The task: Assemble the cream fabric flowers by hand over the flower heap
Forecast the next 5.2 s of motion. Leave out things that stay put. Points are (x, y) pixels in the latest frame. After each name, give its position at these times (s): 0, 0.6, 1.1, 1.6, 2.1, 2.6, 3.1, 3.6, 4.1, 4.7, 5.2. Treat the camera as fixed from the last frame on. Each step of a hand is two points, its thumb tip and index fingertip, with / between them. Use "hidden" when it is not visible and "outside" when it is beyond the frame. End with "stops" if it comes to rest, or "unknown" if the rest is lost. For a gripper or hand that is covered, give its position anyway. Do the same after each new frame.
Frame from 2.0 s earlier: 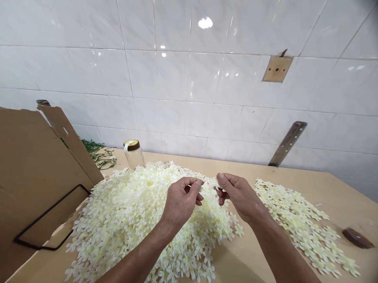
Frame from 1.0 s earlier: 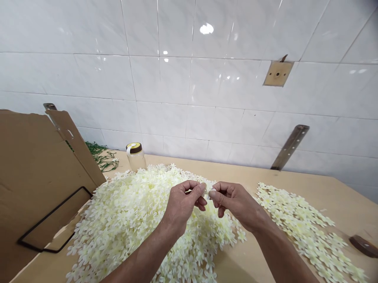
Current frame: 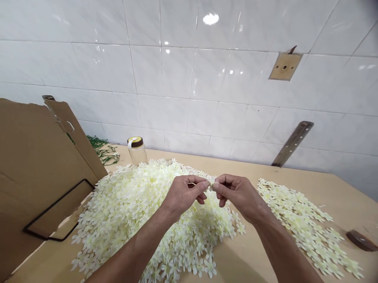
cream fabric flower: (211, 183) (216, 183) (220, 182) (211, 187) (220, 179) hidden hidden hidden hidden hidden hidden
small stack of cream fabric flowers: hidden hidden hidden hidden hidden (199, 177) (202, 181) (206, 183) (209, 185) (207, 182) (204, 180)
left hand: (209, 181)/(209, 186) (201, 174)/(199, 177) (205, 177)/(204, 183) (209, 180)/(207, 188) (178, 173)/(181, 183) (199, 176)/(196, 171) (201, 178)/(199, 174) (208, 185)/(207, 179) (211, 181)/(210, 187) (209, 181)/(206, 186) (207, 177)/(205, 183)
right hand: (213, 184)/(215, 192) (217, 179)/(218, 188) (221, 173)/(229, 191) (213, 184)/(220, 200) (223, 172)/(228, 189) (215, 178)/(219, 191) (208, 185)/(205, 182) (208, 184)/(209, 193) (213, 179)/(216, 194) (210, 180)/(212, 177) (208, 183)/(208, 180)

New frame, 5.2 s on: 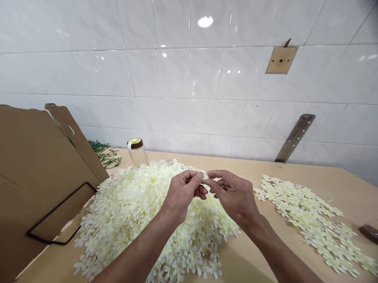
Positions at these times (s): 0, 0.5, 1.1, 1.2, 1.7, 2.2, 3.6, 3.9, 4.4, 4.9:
right hand: (208, 180)/(208, 178) (213, 176)/(212, 178) (213, 175)/(206, 176) (214, 172)/(206, 180) (209, 180)/(213, 189) (208, 179)/(209, 193) (212, 176)/(215, 191) (211, 176)/(214, 191) (206, 182)/(204, 180) (215, 172)/(213, 178)

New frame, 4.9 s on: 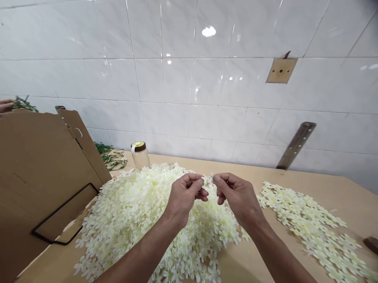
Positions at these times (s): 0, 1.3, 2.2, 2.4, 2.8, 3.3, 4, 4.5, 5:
left hand: (206, 179)/(203, 179) (207, 179)/(210, 186) (209, 181)/(208, 184) (210, 181)/(209, 184) (210, 181)/(212, 187) (209, 180)/(211, 188) (207, 180)/(209, 191) (210, 182)/(211, 189) (207, 179)/(207, 189)
right hand: (216, 177)/(214, 183) (215, 177)/(216, 193) (210, 184)/(208, 185) (212, 183)/(208, 183) (213, 182)/(209, 185) (211, 181)/(206, 186) (210, 182)/(208, 187) (214, 181)/(211, 191) (219, 174)/(216, 184)

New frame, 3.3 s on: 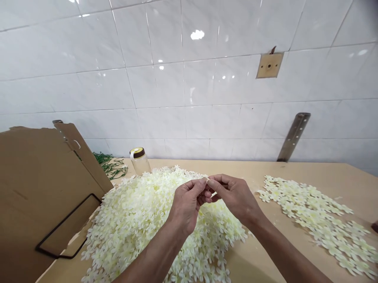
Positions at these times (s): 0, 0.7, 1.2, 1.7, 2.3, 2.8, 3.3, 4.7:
left hand: (208, 179)/(211, 187) (207, 179)/(209, 190) (209, 181)/(211, 188) (206, 178)/(207, 189) (201, 174)/(202, 185) (207, 182)/(209, 189) (208, 181)/(208, 186) (203, 177)/(206, 184)
right hand: (210, 180)/(206, 186) (210, 181)/(209, 186) (213, 180)/(212, 190) (218, 172)/(216, 183) (212, 179)/(210, 177) (212, 180)/(216, 192) (209, 182)/(210, 194) (212, 180)/(221, 196)

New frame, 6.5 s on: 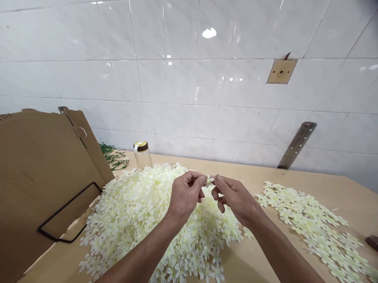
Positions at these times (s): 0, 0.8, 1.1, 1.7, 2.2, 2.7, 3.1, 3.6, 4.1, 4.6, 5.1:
small stack of cream fabric flowers: (209, 180) (209, 183) (202, 177) (206, 180) (209, 183) (208, 183) (200, 175) (207, 180) (209, 183) (197, 172) (207, 182)
left hand: (207, 177)/(205, 182) (212, 179)/(210, 187) (202, 171)/(199, 181) (204, 173)/(202, 182) (210, 179)/(208, 186) (209, 178)/(207, 187) (199, 169)/(196, 179) (207, 176)/(205, 183) (211, 179)/(209, 188) (198, 168)/(195, 179) (207, 175)/(205, 183)
right hand: (214, 178)/(210, 192) (211, 183)/(217, 198) (213, 182)/(217, 200) (212, 179)/(209, 189) (210, 182)/(214, 195) (210, 183)/(216, 197) (216, 176)/(216, 193) (213, 178)/(208, 191) (211, 182)/(216, 196) (215, 176)/(214, 193) (215, 177)/(207, 189)

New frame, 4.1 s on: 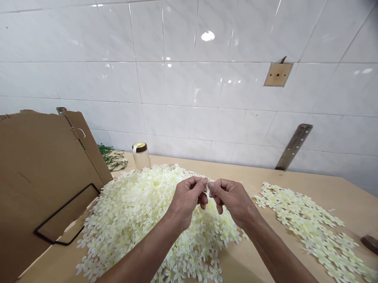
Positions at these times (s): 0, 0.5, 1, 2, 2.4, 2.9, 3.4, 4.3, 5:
small stack of cream fabric flowers: (207, 184) (196, 173) (205, 183) (199, 177) (197, 174) (207, 184) (206, 184) (206, 183) (208, 186)
left hand: (209, 180)/(208, 189) (197, 169)/(193, 180) (205, 177)/(204, 184) (198, 171)/(195, 180) (196, 169)/(193, 179) (206, 180)/(207, 186) (205, 178)/(202, 188) (204, 179)/(205, 186) (211, 181)/(207, 189)
right hand: (209, 183)/(214, 197) (214, 178)/(212, 194) (213, 178)/(206, 190) (212, 180)/(212, 197) (208, 182)/(209, 195) (208, 184)/(207, 193) (209, 183)/(212, 198) (209, 183)/(206, 192) (211, 182)/(214, 198)

